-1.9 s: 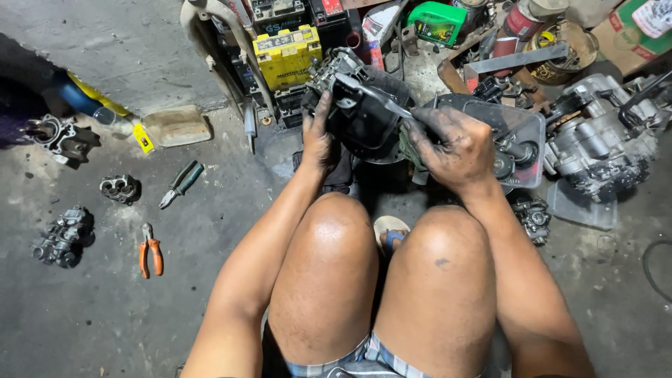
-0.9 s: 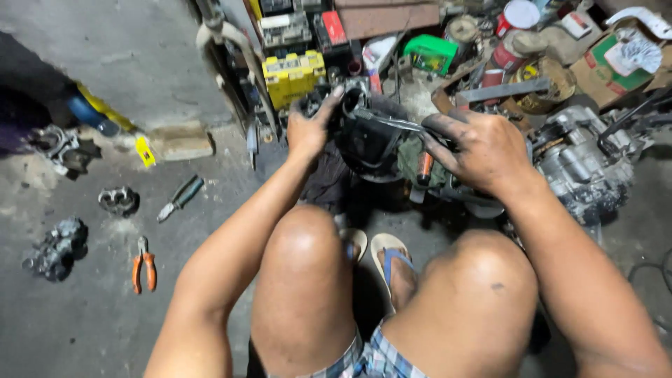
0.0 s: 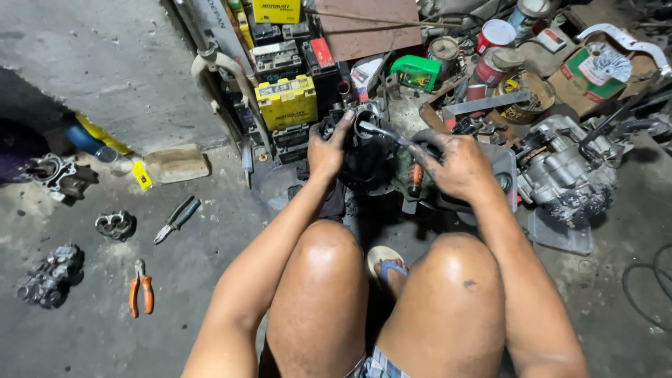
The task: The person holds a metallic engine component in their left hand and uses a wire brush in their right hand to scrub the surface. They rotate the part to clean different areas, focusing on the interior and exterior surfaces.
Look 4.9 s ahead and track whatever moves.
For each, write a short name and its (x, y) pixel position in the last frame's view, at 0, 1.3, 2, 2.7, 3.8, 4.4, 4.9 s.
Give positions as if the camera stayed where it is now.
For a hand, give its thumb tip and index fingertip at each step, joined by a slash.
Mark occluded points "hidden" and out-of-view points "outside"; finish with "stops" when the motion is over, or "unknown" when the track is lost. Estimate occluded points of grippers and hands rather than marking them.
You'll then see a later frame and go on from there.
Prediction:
metal carburetor: (352, 126) (343, 124) (339, 122) (334, 125) (346, 118) (340, 116) (339, 118)
green-handled wire brush: (407, 145) (408, 148) (418, 126) (402, 140) (394, 135) (398, 132) (401, 129)
left hand: (348, 116)/(324, 126) (315, 112)/(319, 119) (310, 113)/(321, 119) (306, 113)/(337, 124) (321, 106)/(355, 114) (310, 105)/(346, 111) (307, 109)/(340, 123)
right hand: (419, 152)/(416, 142) (419, 159)/(418, 145) (428, 134)/(428, 131) (414, 146)/(414, 139) (410, 148)/(408, 142) (412, 150)/(416, 143) (417, 140)/(413, 133)

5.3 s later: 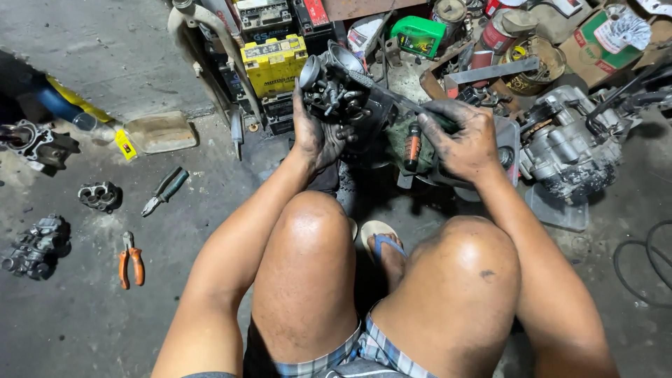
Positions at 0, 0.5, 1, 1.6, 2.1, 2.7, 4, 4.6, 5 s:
metal carburetor: (334, 86) (347, 93) (329, 84) stops
green-handled wire brush: (405, 103) (375, 115) (401, 110) (405, 116) (398, 116) (402, 115) (430, 101) (406, 101) (407, 103)
left hand: (305, 85)/(335, 97) (318, 90)/(343, 103) (295, 86)/(334, 87) (291, 84)/(325, 71) (301, 82)/(346, 91) (301, 76)/(350, 86) (311, 78)/(341, 87) (314, 76)/(340, 92) (320, 79)/(338, 91)
right hand: (421, 115)/(423, 109) (397, 127)/(395, 119) (419, 126)/(419, 119) (424, 135)/(423, 118) (411, 128)/(408, 124) (420, 127)/(417, 124) (446, 109)/(454, 113) (420, 109)/(427, 116) (422, 110)/(430, 115)

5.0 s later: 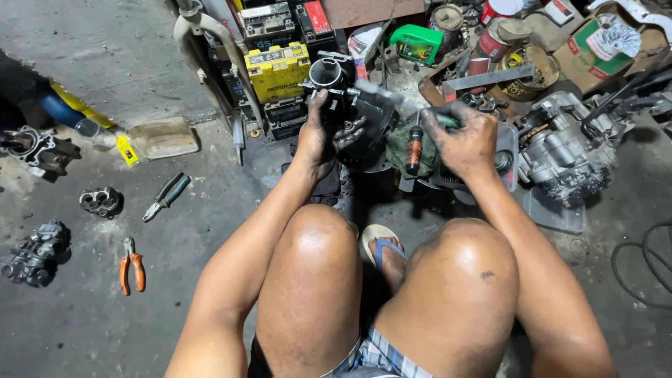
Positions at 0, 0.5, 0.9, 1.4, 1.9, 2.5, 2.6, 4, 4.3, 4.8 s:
metal carburetor: (333, 87) (334, 87) (337, 90) (336, 92) (347, 95) (342, 95) (343, 98) (357, 113) stops
green-handled wire brush: (410, 106) (405, 112) (407, 102) (408, 106) (398, 113) (406, 105) (403, 97) (414, 108) (412, 113) (427, 108)
left hand: (324, 82)/(341, 93) (324, 83)/(343, 93) (326, 85)/(347, 93) (320, 82)/(348, 95) (331, 91)/(341, 103) (329, 95)/(337, 103) (333, 97)/(341, 107) (343, 102)/(344, 122) (336, 99)/(339, 120) (351, 105)/(340, 130)
right hand: (424, 112)/(432, 118) (421, 116)/(432, 122) (422, 111)/(430, 120) (422, 111)/(431, 123) (416, 120)/(424, 119) (425, 116)/(429, 120) (428, 113)/(432, 120) (428, 117)/(439, 119) (427, 120)/(438, 123) (440, 111)/(449, 116)

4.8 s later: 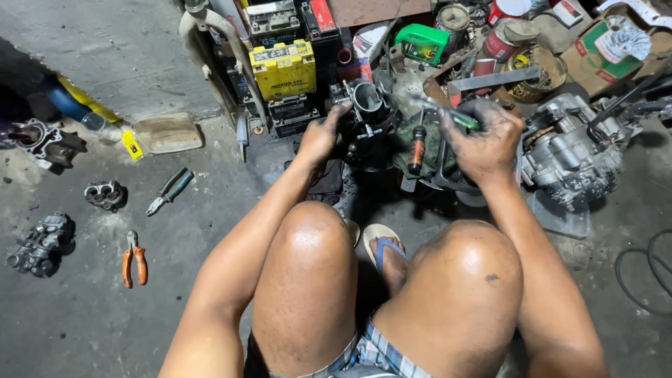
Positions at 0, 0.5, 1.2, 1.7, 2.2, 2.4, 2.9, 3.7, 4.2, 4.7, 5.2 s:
metal carburetor: (362, 110) (351, 104) (338, 93) (338, 83) (336, 84) (338, 90) (335, 84) (339, 90) (337, 94) (346, 104) (355, 106)
green-handled wire brush: (433, 106) (431, 110) (408, 126) (405, 131) (412, 109) (405, 114) (410, 113) (402, 138) (428, 95) (409, 104) (409, 108)
left hand: (357, 103)/(345, 127) (338, 111)/(324, 120) (327, 109)/(315, 115) (337, 104)/(320, 100) (332, 110)/(310, 102) (342, 114)/(308, 97) (331, 108)/(306, 97) (347, 117)/(305, 85) (344, 123)/(301, 82) (349, 135)/(312, 83) (355, 137)/(322, 83)
right hand: (446, 110)/(455, 115) (443, 114)/(453, 115) (431, 131)/(433, 128) (423, 140)/(428, 129) (426, 117)/(438, 113) (421, 119)/(423, 116) (432, 122)/(430, 120) (424, 146)/(425, 134) (446, 106)/(451, 107) (427, 119)/(429, 110) (425, 124)/(428, 118)

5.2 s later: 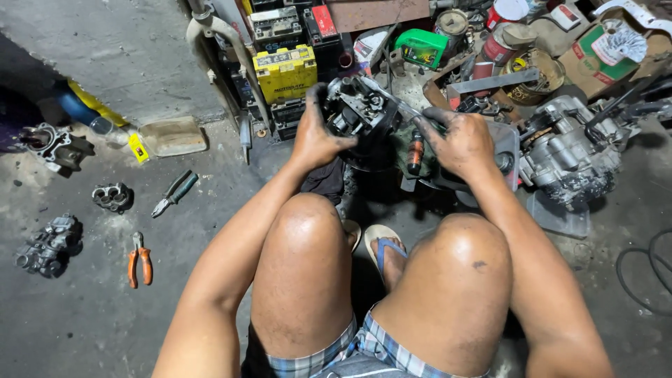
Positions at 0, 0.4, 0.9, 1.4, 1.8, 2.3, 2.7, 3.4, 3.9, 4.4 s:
metal carburetor: (355, 106) (333, 90) (339, 92) (333, 83) (333, 84) (327, 83) (326, 82) (323, 81) (323, 77) (324, 84)
green-handled wire brush: (407, 108) (426, 110) (404, 145) (409, 131) (403, 140) (436, 104) (407, 100) (407, 104) (413, 109) (411, 108)
left hand: (355, 137)/(323, 84) (344, 117)/(300, 82) (348, 126)/(301, 79) (343, 124)/(295, 71) (345, 122)/(295, 74) (342, 118)/(289, 77) (344, 116)/(290, 77) (341, 118)/(284, 75) (336, 115)/(282, 74) (338, 117)/(290, 77)
right hand: (423, 123)/(426, 118) (441, 126)/(443, 120) (415, 148)/(415, 146) (426, 136)/(430, 129) (412, 146)/(412, 135) (448, 111)/(448, 102) (426, 109)/(429, 98) (431, 118)/(433, 107) (436, 123)/(441, 108) (433, 121)/(440, 109)

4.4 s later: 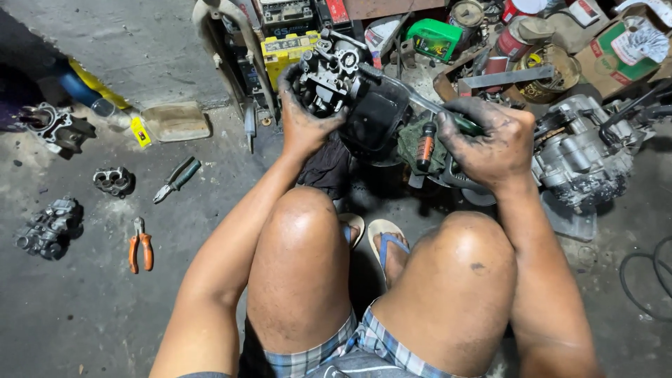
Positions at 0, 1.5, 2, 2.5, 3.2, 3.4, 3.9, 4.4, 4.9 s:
metal carburetor: (331, 73) (326, 68) (333, 76) (328, 75) (321, 66) (319, 66) (321, 64) (331, 66) (334, 70)
green-handled wire brush: (422, 101) (428, 110) (404, 117) (429, 90) (407, 108) (433, 96) (430, 104) (407, 103) (425, 104)
left hand: (344, 109)/(296, 66) (347, 110)/(282, 61) (346, 113)/(296, 68) (348, 114)/(285, 66) (351, 108)/(287, 76) (344, 104)/(279, 74) (343, 110)/(287, 74) (348, 103)/(292, 67) (354, 112)/(294, 71)
right hand: (444, 115)/(451, 103) (447, 125)/(451, 109) (419, 127)/(420, 121) (446, 97)/(448, 96) (426, 122)/(430, 114) (455, 107)/(458, 104) (459, 123)/(463, 111) (430, 122)/(434, 109) (446, 119)/(453, 109)

